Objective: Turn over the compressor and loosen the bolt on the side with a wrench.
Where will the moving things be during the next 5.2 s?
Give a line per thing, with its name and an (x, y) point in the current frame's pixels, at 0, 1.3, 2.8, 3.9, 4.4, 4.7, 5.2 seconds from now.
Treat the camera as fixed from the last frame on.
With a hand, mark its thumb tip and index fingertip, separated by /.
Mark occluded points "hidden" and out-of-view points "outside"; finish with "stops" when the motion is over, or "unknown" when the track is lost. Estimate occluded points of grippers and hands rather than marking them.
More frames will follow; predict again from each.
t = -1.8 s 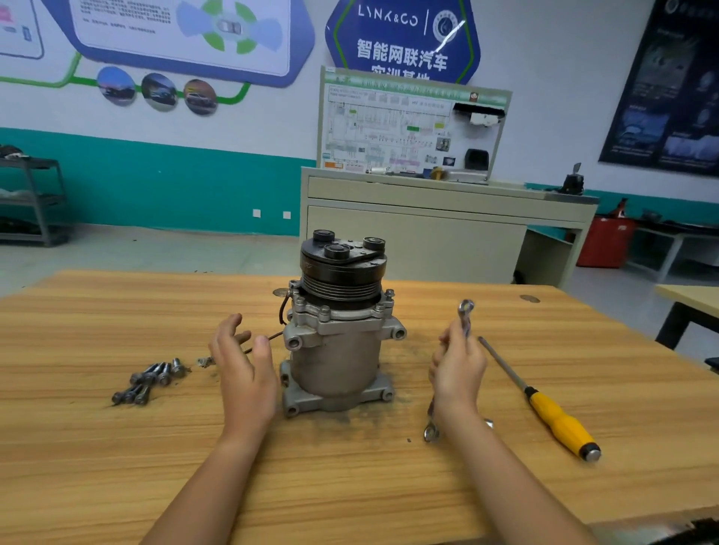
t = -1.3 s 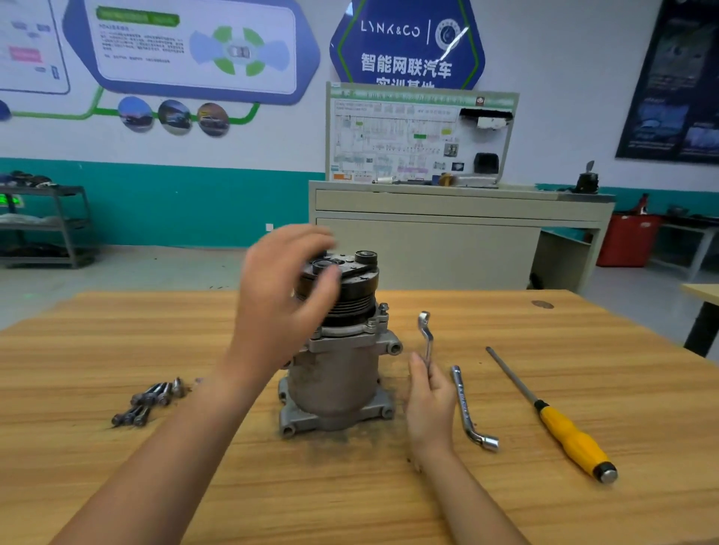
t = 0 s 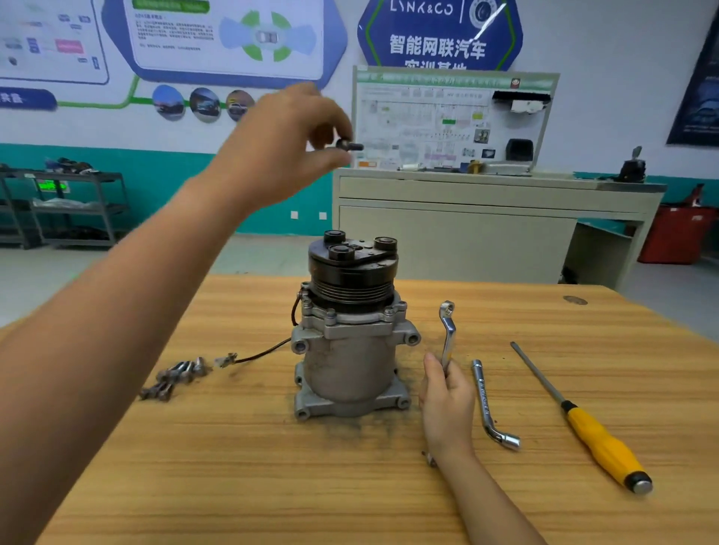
offset ring wrench: (440, 382) (431, 380) (465, 344) (472, 313) (424, 280) (474, 257) (473, 305)
small steel bolt: (349, 146) (184, 385) stops
left hand: (349, 152)/(347, 135) (143, 395)/(144, 371) (317, 334)/(302, 308) (319, 347)/(304, 362) (326, 351)/(304, 365) (312, 347)/(293, 353) (334, 352)/(291, 291)
right hand: (426, 357)/(425, 383) (414, 360)/(416, 392) (436, 326)/(436, 316) (432, 311)/(448, 309) (438, 292)/(423, 282) (451, 249)/(449, 236) (463, 302)/(423, 282)

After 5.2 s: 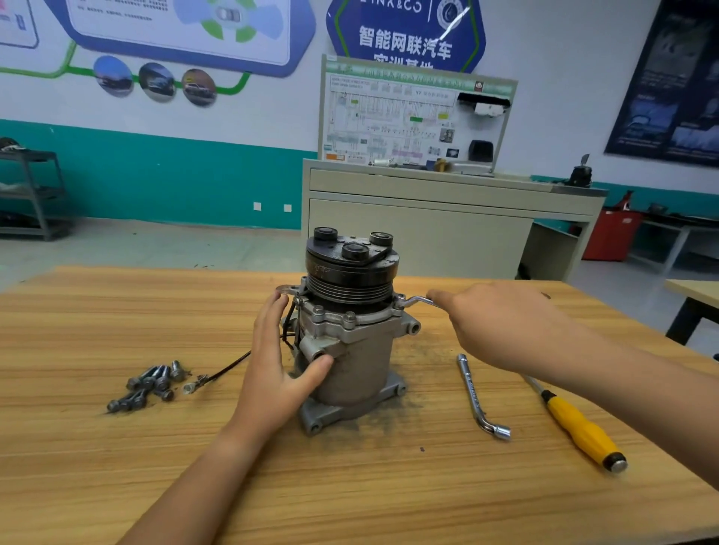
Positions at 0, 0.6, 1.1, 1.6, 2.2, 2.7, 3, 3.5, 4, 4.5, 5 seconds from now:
offset ring wrench: (472, 303) (468, 296) (470, 275) (473, 328) (475, 306) (416, 267) (469, 298) (487, 320) (435, 282) (482, 308) (461, 348)
left hand: (332, 352)/(287, 290) (332, 357)/(287, 289) (338, 355)/(287, 289) (327, 353)/(300, 294) (325, 347)/(296, 295) (326, 353)/(295, 294) (328, 347)/(294, 293) (334, 348)/(294, 283) (337, 356)/(290, 283) (318, 361)/(309, 349) (339, 372)/(317, 370)
right hand: (462, 300)/(421, 280) (460, 289)/(440, 284) (439, 273)/(447, 269) (427, 319)/(438, 321) (432, 310)/(446, 308) (413, 266)/(400, 253) (442, 283)/(438, 272) (464, 318)/(430, 288) (440, 285)/(422, 276) (455, 297)/(449, 288) (424, 327)/(420, 324)

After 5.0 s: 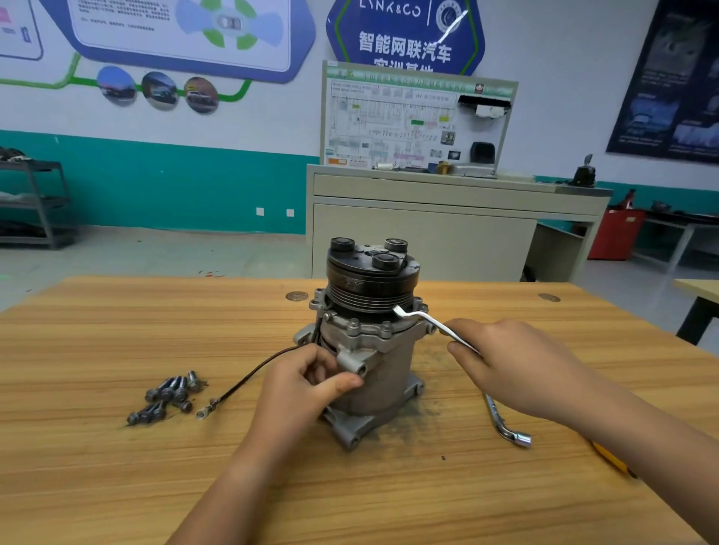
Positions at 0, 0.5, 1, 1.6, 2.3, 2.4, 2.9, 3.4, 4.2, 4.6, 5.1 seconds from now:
offset ring wrench: (483, 356) (508, 350) (500, 323) (488, 281) (479, 351) (482, 344) (470, 303) (496, 319) (451, 369) (481, 331) (478, 294)
left hand: (359, 382)/(338, 380) (412, 378)/(367, 382) (328, 340)/(320, 321) (326, 344)/(303, 318) (321, 342)/(300, 320) (323, 343)/(301, 320) (311, 342)/(289, 320) (314, 342)/(291, 319) (348, 363)/(322, 318) (349, 368)/(304, 317) (333, 348)/(293, 314)
right hand: (445, 336)/(440, 332) (491, 334)/(464, 317) (469, 327)/(459, 306) (470, 279)/(467, 279) (458, 347)/(421, 295) (457, 339)/(424, 294) (447, 303)/(433, 289) (466, 314)/(456, 303) (434, 362)/(438, 339) (473, 329)/(458, 315) (449, 291)/(450, 296)

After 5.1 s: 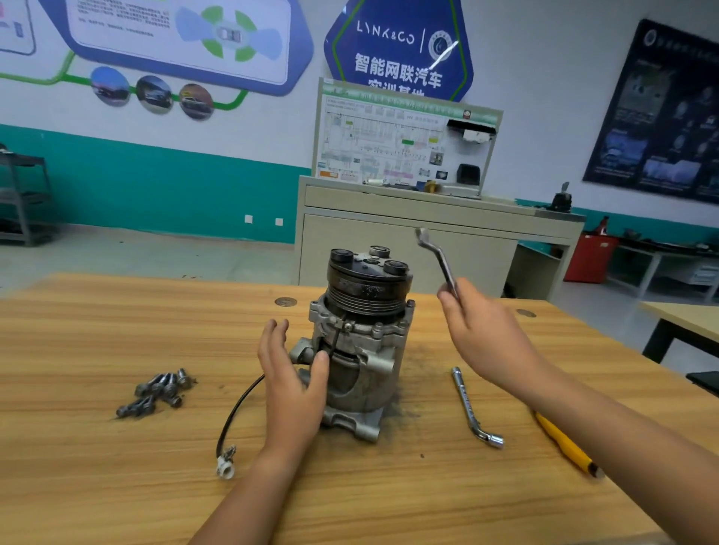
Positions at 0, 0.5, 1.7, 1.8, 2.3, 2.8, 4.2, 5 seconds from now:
offset ring wrench: (458, 301) (465, 352) (481, 317) (497, 347) (479, 348) (456, 302) (458, 303) (482, 345)
left hand: (323, 347)/(287, 314) (313, 347)/(283, 318) (311, 350)/(282, 321) (311, 350)/(281, 323) (317, 347)/(284, 318) (404, 357)/(335, 288) (399, 357)/(337, 303) (401, 358)/(343, 306)
right hand: (432, 297)/(433, 303) (457, 345)/(434, 333) (465, 310)/(460, 296) (479, 336)/(464, 320) (461, 343)/(434, 322) (455, 312)/(439, 296) (453, 304)/(440, 299) (459, 335)/(435, 293)

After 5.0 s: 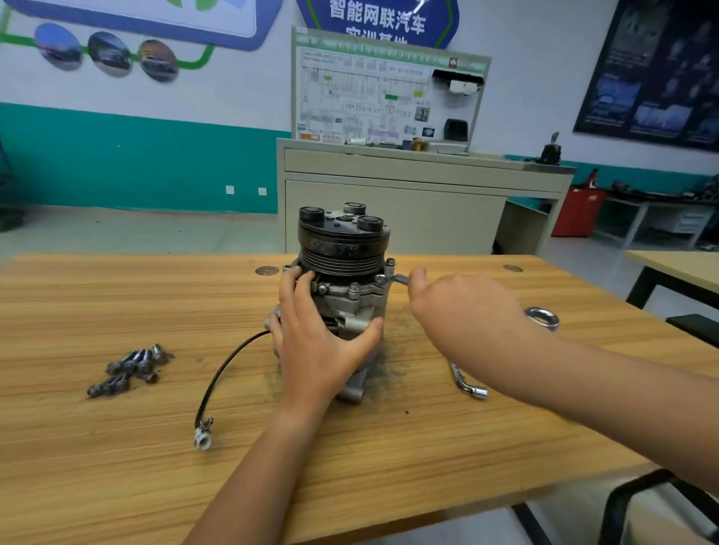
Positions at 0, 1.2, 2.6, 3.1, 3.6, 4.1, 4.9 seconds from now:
offset ring wrench: (463, 299) (476, 298) (473, 271) (473, 281) (468, 269) (466, 268) (420, 240)
left hand: (380, 318)/(317, 268) (351, 327)/(305, 256) (350, 325)/(297, 259) stops
right hand: (438, 289)/(413, 248) (446, 287)/(435, 284) (452, 266)/(444, 262) (449, 284)/(438, 278) (443, 274)/(435, 274) (430, 272)/(430, 271) (422, 242)/(410, 233)

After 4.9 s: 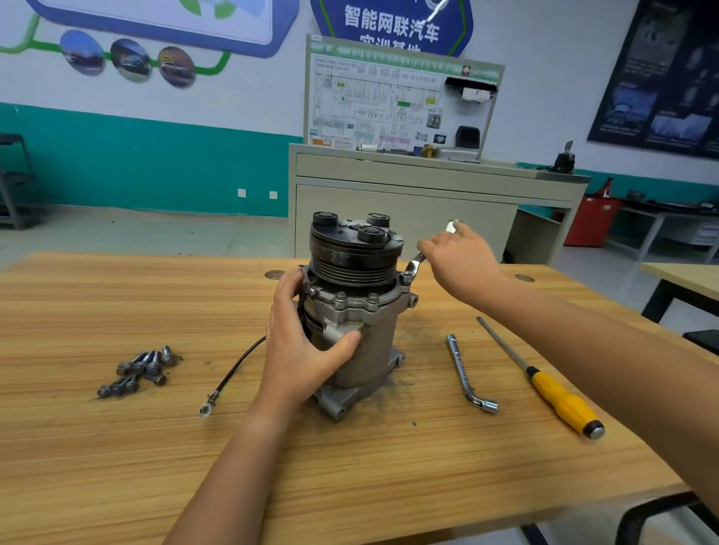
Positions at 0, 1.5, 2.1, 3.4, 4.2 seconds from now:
offset ring wrench: (431, 248) (473, 277) (486, 288) stops
left hand: (361, 332)/(308, 263) (359, 331)/(309, 266) (359, 329)/(309, 263) (358, 331)/(304, 266) (323, 321)/(280, 275)
right hand: (433, 250)/(421, 241) (462, 283)/(451, 275) (447, 287)/(450, 282) (457, 289)/(441, 283) (448, 292)/(442, 284)

